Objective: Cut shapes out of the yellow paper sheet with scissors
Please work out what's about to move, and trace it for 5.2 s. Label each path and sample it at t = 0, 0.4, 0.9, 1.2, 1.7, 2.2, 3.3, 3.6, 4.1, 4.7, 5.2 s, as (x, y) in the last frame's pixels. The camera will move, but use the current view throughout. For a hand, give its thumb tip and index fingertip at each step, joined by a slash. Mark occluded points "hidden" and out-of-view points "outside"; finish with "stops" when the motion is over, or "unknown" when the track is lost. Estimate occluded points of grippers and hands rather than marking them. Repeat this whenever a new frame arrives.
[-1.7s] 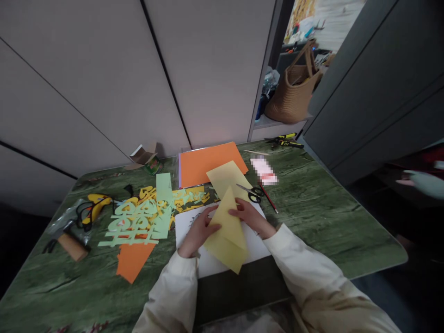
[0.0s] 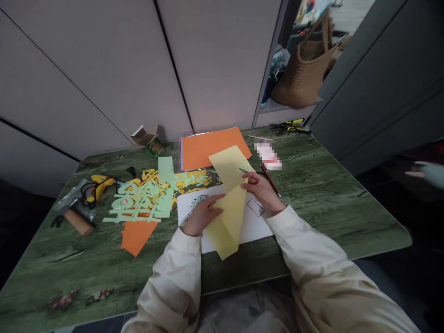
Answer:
right hand: (242, 186)/(243, 178) (238, 191)/(235, 181) (238, 192)/(236, 183) (241, 188)/(238, 182) (244, 184)/(239, 182) (244, 184)/(242, 181) (247, 183)/(243, 179) (247, 183)/(244, 177) (249, 180)/(246, 175) stops

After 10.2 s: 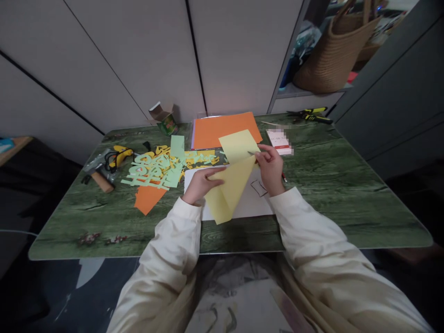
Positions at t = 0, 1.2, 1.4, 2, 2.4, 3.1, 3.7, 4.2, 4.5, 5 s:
right hand: (257, 154)/(258, 147) (258, 154)/(259, 148) (258, 153)/(258, 148) (259, 153)/(261, 148) (256, 152)/(250, 154) (253, 154)/(252, 160) (247, 161)/(247, 164) (244, 163)/(245, 166) (244, 163)/(243, 167) (241, 165)/(241, 169)

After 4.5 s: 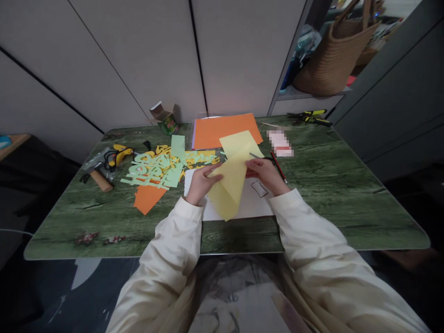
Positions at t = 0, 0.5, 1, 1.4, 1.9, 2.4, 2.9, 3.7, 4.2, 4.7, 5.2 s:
pointed yellow paper piece: (228, 185) (229, 182) (228, 180) (227, 179) (225, 176) (224, 173) (223, 171) (222, 169) (220, 168) stops
left hand: (223, 176)/(221, 164) (222, 175)/(219, 163) (222, 173)/(218, 162) (220, 172)/(216, 161) (218, 170)/(214, 160) (216, 168)/(211, 158) (214, 167)/(208, 157) (212, 165)/(205, 155) (210, 165)/(204, 155) (207, 164)/(201, 153) (205, 163)/(200, 153)
right hand: (245, 163)/(244, 168) (242, 166)/(241, 169) (240, 168)/(241, 172) (239, 168)/(240, 172) (237, 170)/(238, 174) (237, 171)/(236, 175) (236, 172)/(236, 176) stops

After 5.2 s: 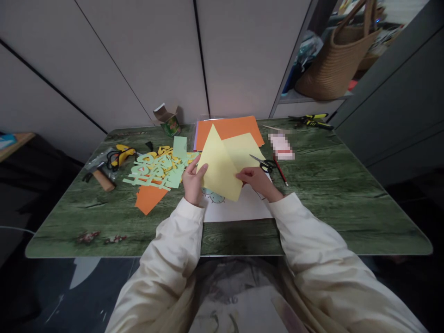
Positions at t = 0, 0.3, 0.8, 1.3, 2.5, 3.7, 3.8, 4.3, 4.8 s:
left hand: (207, 165)/(202, 155) (206, 165)/(197, 154) (205, 164)/(202, 155) (207, 164)/(201, 157) (200, 162)/(194, 154) (200, 161)/(194, 153) (204, 162)/(199, 154) (210, 164)/(207, 156) (212, 164)/(215, 158)
right hand: (236, 175)/(238, 181) (236, 175)/(240, 181) (239, 171)/(244, 181) (299, 167)/(299, 159) unknown

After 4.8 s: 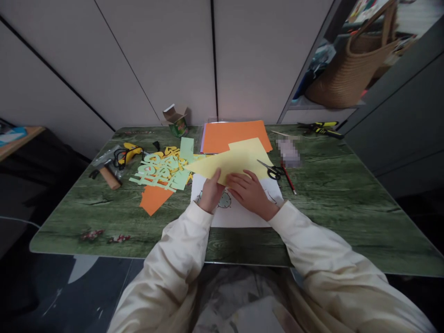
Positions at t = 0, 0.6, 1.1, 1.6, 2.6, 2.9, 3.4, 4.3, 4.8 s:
pointed yellow paper piece: (221, 167) (237, 178) (231, 178) (233, 182) (241, 174) (232, 165) (251, 170) (241, 161) (240, 160)
left hand: (222, 168)/(224, 162) (225, 177)/(227, 174) (220, 174)/(222, 173) (221, 175)/(224, 175) (231, 178)/(221, 162) (222, 171)/(217, 160) (235, 186)/(241, 183) (234, 180)/(229, 174) (235, 187)/(232, 182)
right hand: (232, 190)/(223, 184) (247, 173)/(248, 174) unknown

